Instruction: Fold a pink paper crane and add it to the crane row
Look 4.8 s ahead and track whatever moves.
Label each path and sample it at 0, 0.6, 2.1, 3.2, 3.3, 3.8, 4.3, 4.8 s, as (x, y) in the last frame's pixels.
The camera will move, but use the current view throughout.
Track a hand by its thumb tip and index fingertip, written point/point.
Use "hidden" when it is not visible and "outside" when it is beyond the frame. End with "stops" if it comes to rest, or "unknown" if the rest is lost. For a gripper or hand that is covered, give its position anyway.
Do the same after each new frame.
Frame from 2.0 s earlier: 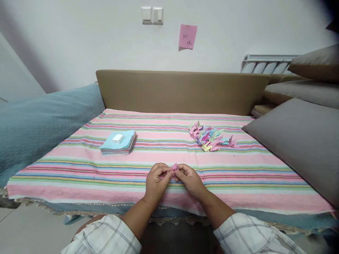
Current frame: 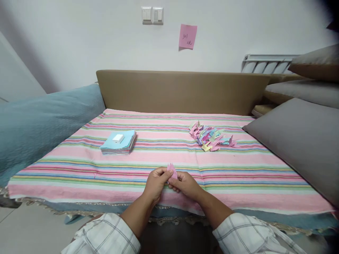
pink paper crane: (172, 172) (169, 174) (171, 173) (176, 182) (176, 182) (175, 180) stops
left hand: (173, 170)/(172, 177) (176, 173)/(172, 180) (174, 172)/(173, 177) (179, 184)/(175, 189) (179, 184)/(175, 189) (179, 180)/(177, 185) (179, 180)/(179, 182) (179, 177)/(180, 177)
right hand: (169, 179)/(169, 185) (166, 183)/(170, 191) (170, 185)/(173, 189) (178, 175)/(174, 166) (178, 175)/(173, 166) (179, 174)/(173, 167) (178, 174)/(176, 171) (179, 174)/(178, 176)

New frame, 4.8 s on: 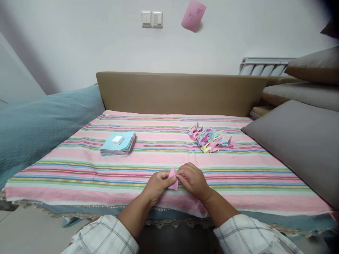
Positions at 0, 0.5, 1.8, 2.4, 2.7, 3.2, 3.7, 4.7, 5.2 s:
pink paper crane: (173, 180) (172, 179) (170, 175) (168, 176) (168, 174) (167, 177) (167, 177) stops
left hand: (178, 178)/(179, 178) (176, 177)/(176, 178) (174, 173)/(173, 174) (174, 172)/(173, 172) (172, 172)/(171, 172) (171, 171)/(170, 171) (171, 170)/(171, 171) (171, 170)/(173, 171) (172, 171)/(174, 172)
right hand: (178, 175)/(177, 177) (177, 175)/(175, 177) (175, 173)/(174, 177) (174, 174)/(174, 178) (169, 180)/(170, 180) (169, 180)/(171, 183) (169, 180)/(169, 183) (175, 173)/(171, 169) (174, 173)/(173, 173)

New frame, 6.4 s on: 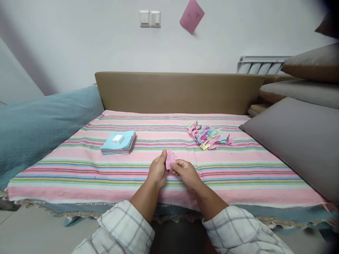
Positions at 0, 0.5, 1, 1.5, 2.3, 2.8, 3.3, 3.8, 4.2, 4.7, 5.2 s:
pink paper crane: (171, 160) (177, 154) (178, 145) (174, 148) (176, 151) (177, 152) (176, 153) (176, 155) stops
left hand: (168, 149)/(173, 157) (176, 157)/(174, 160) (177, 146)/(174, 150) (173, 145)/(174, 146) (174, 150)/(173, 157) (175, 152)/(176, 159) (174, 153)/(173, 154) (176, 153)/(176, 152) (175, 152)/(174, 156) (176, 152)/(177, 161) (176, 152)/(177, 160)
right hand: (170, 163)/(170, 169) (177, 158)/(177, 163) (177, 147)/(178, 151) (174, 151)/(173, 146) (177, 151)/(176, 152) (182, 149)/(181, 155) (180, 151)/(178, 156) (178, 152)/(178, 154) (180, 151)/(178, 155) (179, 152)/(178, 159) (179, 151)/(177, 160)

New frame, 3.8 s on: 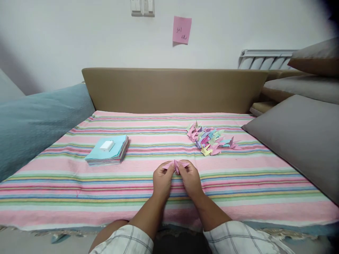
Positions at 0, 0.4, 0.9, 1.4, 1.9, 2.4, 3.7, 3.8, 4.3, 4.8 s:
left hand: (175, 164)/(175, 162) (174, 164)/(173, 167) (175, 163)/(176, 174) (175, 164)/(176, 173) (177, 164)/(178, 173) (176, 164)/(179, 174) (171, 161)/(179, 170) (171, 161)/(178, 171) (171, 161)/(179, 171) (171, 161)/(179, 168)
right hand: (178, 163)/(177, 165) (180, 162)/(177, 166) (178, 163)/(177, 171) (179, 163)/(177, 171) (179, 164)/(176, 169) (179, 164)/(179, 174) (182, 161)/(181, 172) (182, 161)/(181, 173) (183, 161)/(182, 170) (186, 160)/(183, 169)

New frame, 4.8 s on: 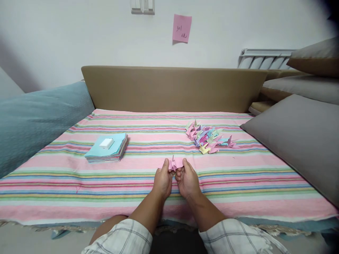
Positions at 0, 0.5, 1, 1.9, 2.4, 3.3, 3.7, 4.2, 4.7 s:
pink paper crane: (174, 164) (174, 164) (176, 164) (173, 160) (190, 149) (230, 142) stops
left hand: (169, 158)/(177, 165) (165, 157)/(171, 161) (168, 158)/(171, 162) (166, 157)/(169, 166) (161, 157)/(169, 167) (168, 158)/(171, 168) stops
right hand: (184, 158)/(181, 166) (184, 158)/(183, 165) (187, 157)/(184, 163) (177, 162)/(177, 162) (196, 150)/(193, 151) (230, 145)/(230, 145) (228, 146)/(226, 145) stops

